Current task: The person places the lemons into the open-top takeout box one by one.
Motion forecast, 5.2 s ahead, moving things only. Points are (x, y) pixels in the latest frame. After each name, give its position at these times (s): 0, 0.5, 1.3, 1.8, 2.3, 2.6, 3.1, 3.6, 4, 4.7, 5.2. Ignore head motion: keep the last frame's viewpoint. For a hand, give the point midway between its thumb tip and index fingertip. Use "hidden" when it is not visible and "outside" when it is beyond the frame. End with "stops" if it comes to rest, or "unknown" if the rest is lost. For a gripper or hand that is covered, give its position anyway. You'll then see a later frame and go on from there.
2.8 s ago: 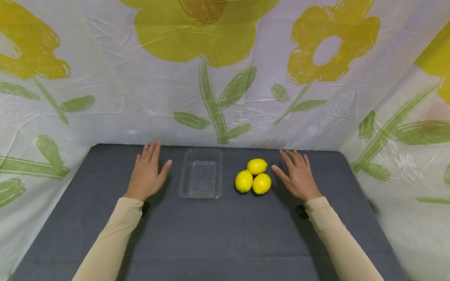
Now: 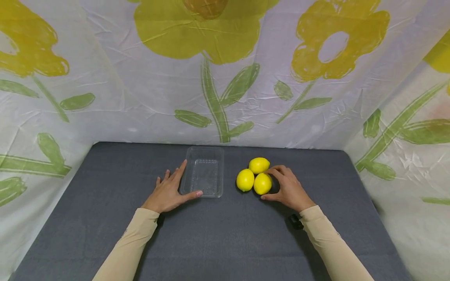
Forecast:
yellow lemon: (262, 184) (264, 185) (263, 186) (265, 180) (251, 170) (235, 165) (214, 161) (206, 163) stops
right hand: (259, 185) (261, 186) (259, 186) (261, 182) (249, 172) (233, 167) (213, 164) (204, 164) (202, 162) stops

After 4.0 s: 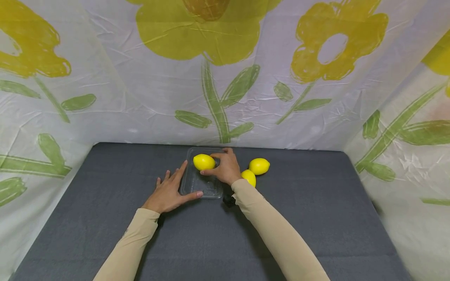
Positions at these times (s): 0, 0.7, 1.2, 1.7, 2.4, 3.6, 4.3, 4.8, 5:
right hand: (202, 163) (201, 162) (201, 161) (202, 161) (207, 159) (243, 177) (243, 184) (240, 182) (239, 183)

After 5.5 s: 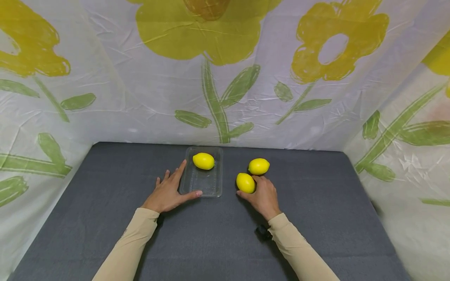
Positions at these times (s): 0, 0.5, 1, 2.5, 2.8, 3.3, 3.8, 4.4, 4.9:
yellow lemon: (245, 183) (247, 183) (237, 176) (201, 177) (201, 177) stops
right hand: (240, 184) (242, 189) (232, 177) (197, 176) (196, 177) (197, 177) (204, 172) (220, 165) (241, 160)

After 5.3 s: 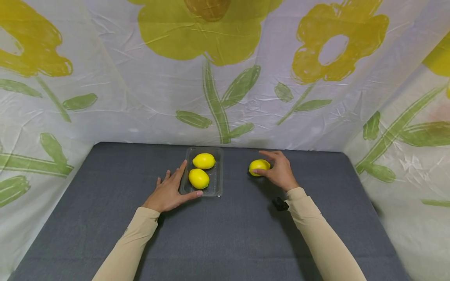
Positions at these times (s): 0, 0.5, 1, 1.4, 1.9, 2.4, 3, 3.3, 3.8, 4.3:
yellow lemon: (259, 167) (260, 169) (261, 169) (262, 170) (243, 167) (215, 164) (209, 169) (210, 169) stops
right hand: (252, 161) (255, 165) (255, 168) (256, 170) (237, 167) (210, 164) (204, 167) (206, 168) stops

